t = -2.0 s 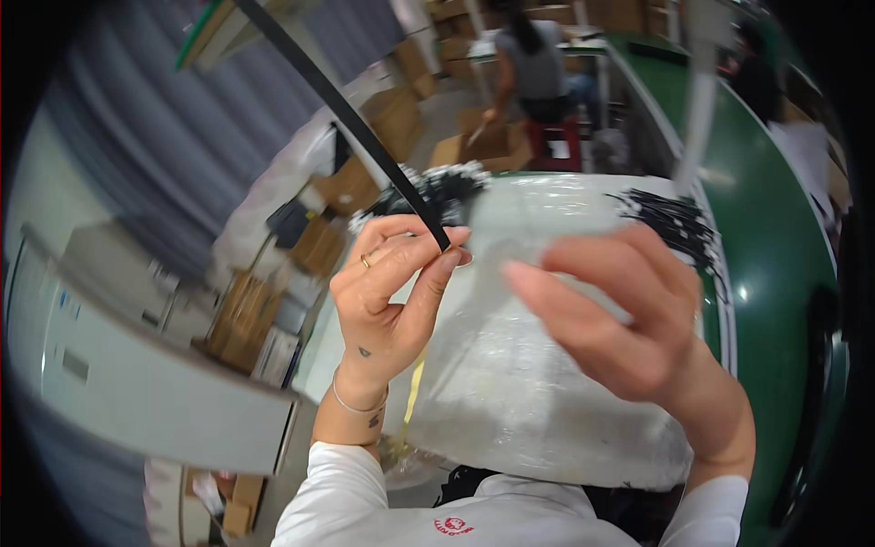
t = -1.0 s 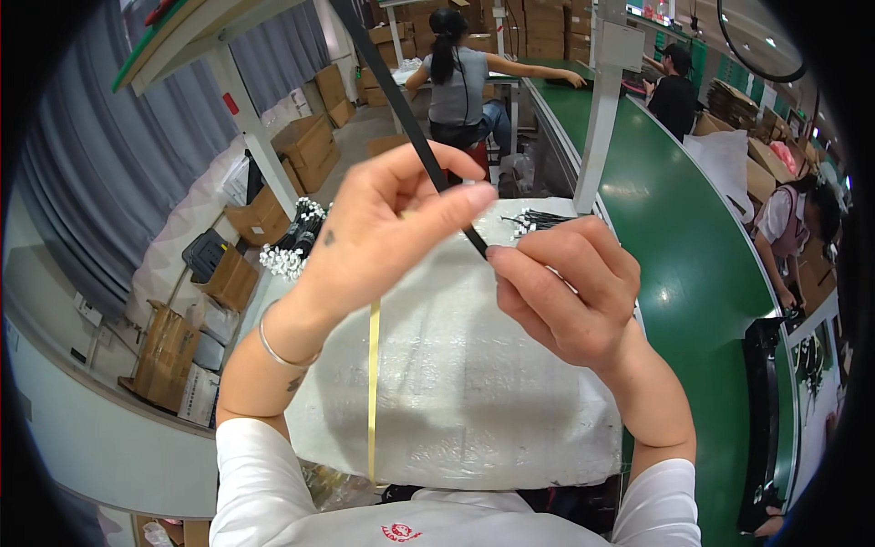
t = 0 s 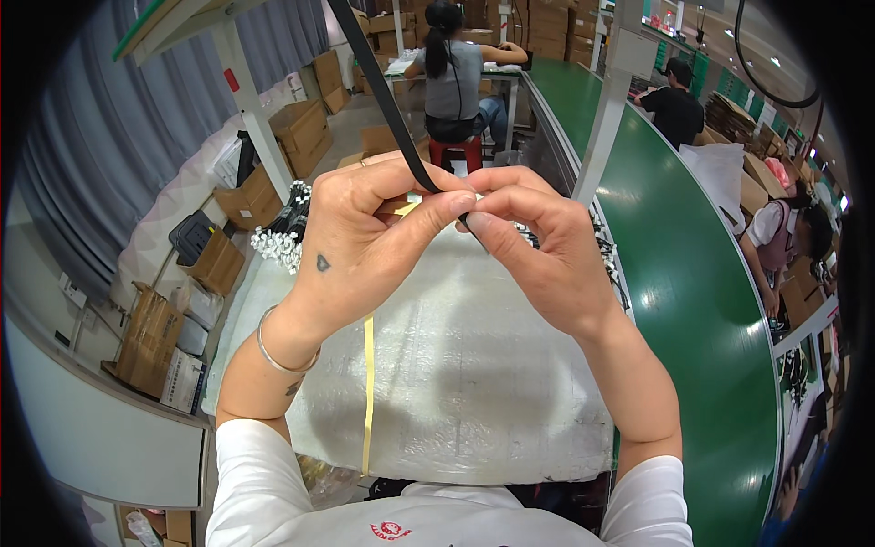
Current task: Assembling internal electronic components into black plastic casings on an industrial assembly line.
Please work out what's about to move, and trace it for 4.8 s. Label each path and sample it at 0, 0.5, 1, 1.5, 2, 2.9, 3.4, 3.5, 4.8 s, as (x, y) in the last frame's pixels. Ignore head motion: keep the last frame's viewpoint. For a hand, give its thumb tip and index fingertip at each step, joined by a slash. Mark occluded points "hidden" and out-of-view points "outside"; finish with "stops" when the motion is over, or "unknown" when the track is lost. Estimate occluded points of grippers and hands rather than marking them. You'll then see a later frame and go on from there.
yellow tape backing strip: (369, 383) (214, 252) (214, 252) (214, 252) hidden hidden hidden hidden hidden
short black tape piece: hidden (480, 227) (479, 270) (502, 345) (514, 386) (505, 376) (507, 377) (506, 377) hidden
black plastic casing with circuit board: hidden hidden hidden hidden (789, 316) (789, 316) (789, 316) (789, 316) (723, 262)
left hand: (465, 201)/(458, 197) (280, 213)/(250, 205) (474, 294)/(469, 290) (460, 292)/(456, 277) (528, 388)/(526, 385) (519, 386)/(525, 382) (519, 386)/(526, 383) (520, 386)/(525, 383) (517, 335)/(518, 345)
right hand: (478, 222)/(463, 221) (494, 215)/(470, 207) (529, 237)/(519, 219) (490, 288)/(495, 277) (538, 262)/(561, 238) (550, 262)/(579, 237) (551, 264)/(581, 238) (550, 264)/(581, 238) (651, 271)/(685, 234)

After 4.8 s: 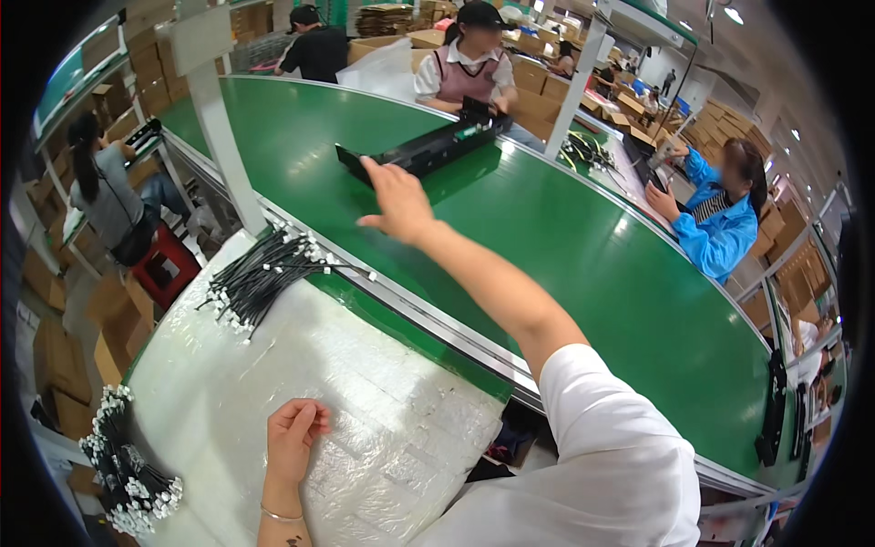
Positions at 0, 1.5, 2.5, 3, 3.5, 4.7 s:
black plastic casing with circuit board: (424, 150) (331, 480) (326, 474) (319, 476) (319, 479) (323, 516)
left hand: (307, 408)/(317, 412) (291, 510)/(272, 483) (399, 435)/(410, 422) (399, 433)/(411, 422) (405, 434)/(421, 419) (301, 409)/(303, 413)
right hand: (362, 222)/(366, 161) (380, 378)/(371, 365) (422, 401)/(421, 400) (416, 394)/(413, 395) (412, 383)/(406, 376) (306, 393)/(298, 386)

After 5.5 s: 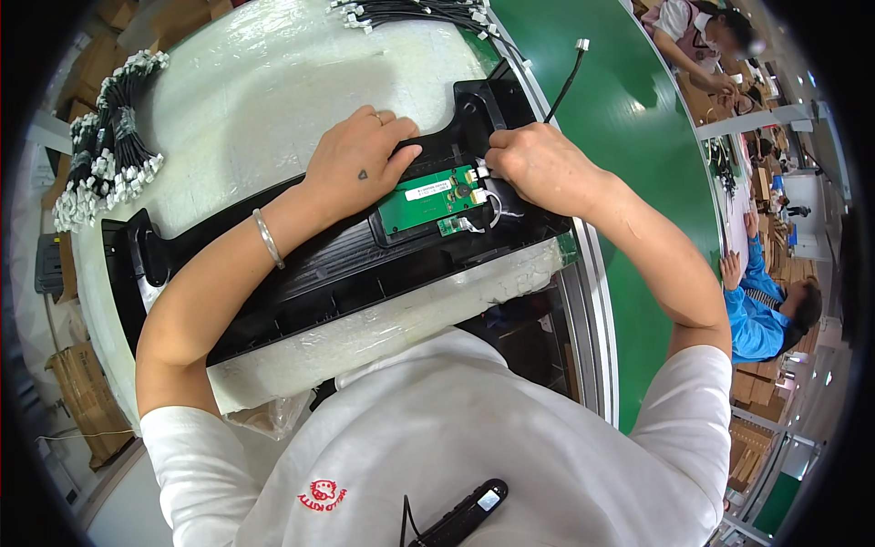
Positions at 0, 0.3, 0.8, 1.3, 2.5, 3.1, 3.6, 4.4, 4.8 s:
yellow tape backing strip: hidden hidden hidden hidden (166, 437) (209, 418) (167, 372) (150, 343) (159, 425)
black plastic casing with circuit board: (328, 246) (330, 245) (343, 242) (408, 168) (680, 493) stops
black cable with white connectors: (555, 109) (552, 110) (556, 106) (632, 164) hidden hidden hidden hidden hidden
left hand: (420, 148)/(410, 140) (414, 154)/(402, 151) (418, 149)/(406, 148) (459, 109)/(493, 58) unknown
right hand: (511, 170)/(511, 169) (507, 178)/(507, 176) (497, 176)/(501, 172) (518, 253)/(541, 239) (382, 120)/(334, 86) unknown

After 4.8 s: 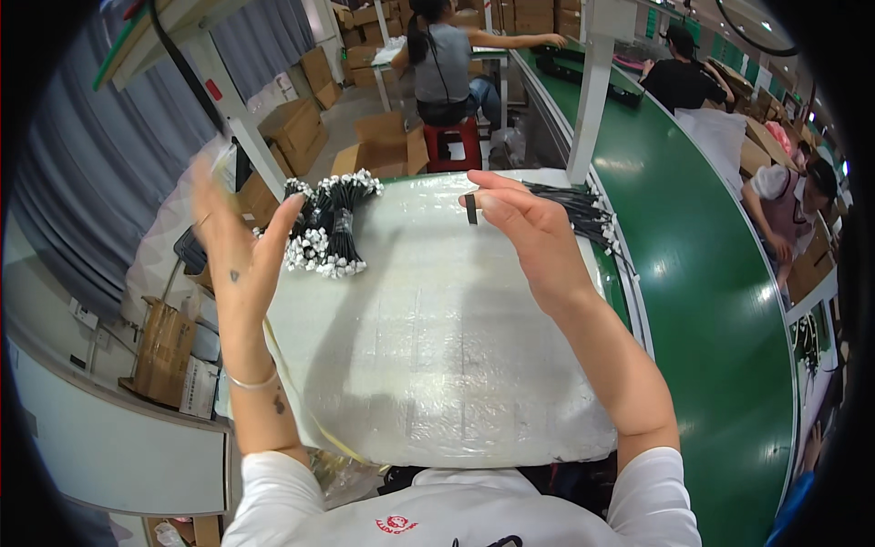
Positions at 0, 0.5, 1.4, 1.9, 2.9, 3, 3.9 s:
short black tape piece: (470, 209) (443, 250) (473, 197) (439, 265) (427, 277) (422, 275) (399, 308)
left hand: (304, 201)/(282, 174) (446, 274)/(445, 260) (536, 371)/(550, 338) (520, 330)/(531, 378) (512, 258)/(510, 322) (526, 254)/(519, 320) unknown
right hand: (485, 206)/(465, 204) (480, 247)/(459, 227) (494, 200)/(497, 205) (449, 260)/(456, 268) (439, 271)/(445, 276) (433, 271)/(438, 275) (404, 315)/(409, 311)

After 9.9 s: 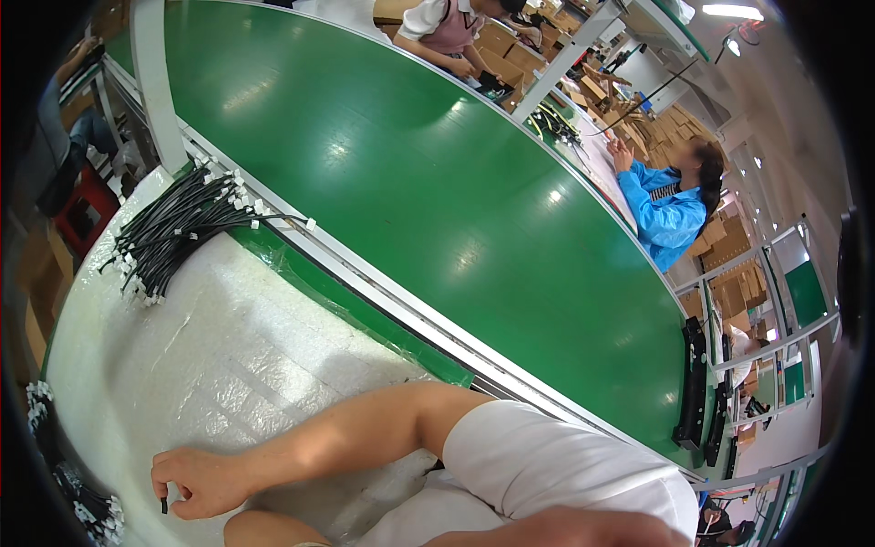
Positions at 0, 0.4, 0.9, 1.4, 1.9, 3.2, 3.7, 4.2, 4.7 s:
short black tape piece: (164, 505) (163, 506) (202, 216) (318, 55) hidden (346, 419) hidden hidden hidden
black plastic casing with circuit board: (489, 86) (489, 86) (489, 86) (342, 79) (425, 305) (274, 534) (260, 519) (258, 519) (262, 529)
right hand: (184, 509)/(173, 495) (184, 510)/(167, 495) (208, 226)/(210, 143) (332, 111)/(332, 53) (439, 349)/(433, 261) (361, 421)/(364, 407) (351, 404)/(351, 404) (355, 405)/(349, 402) (299, 373)/(290, 367)

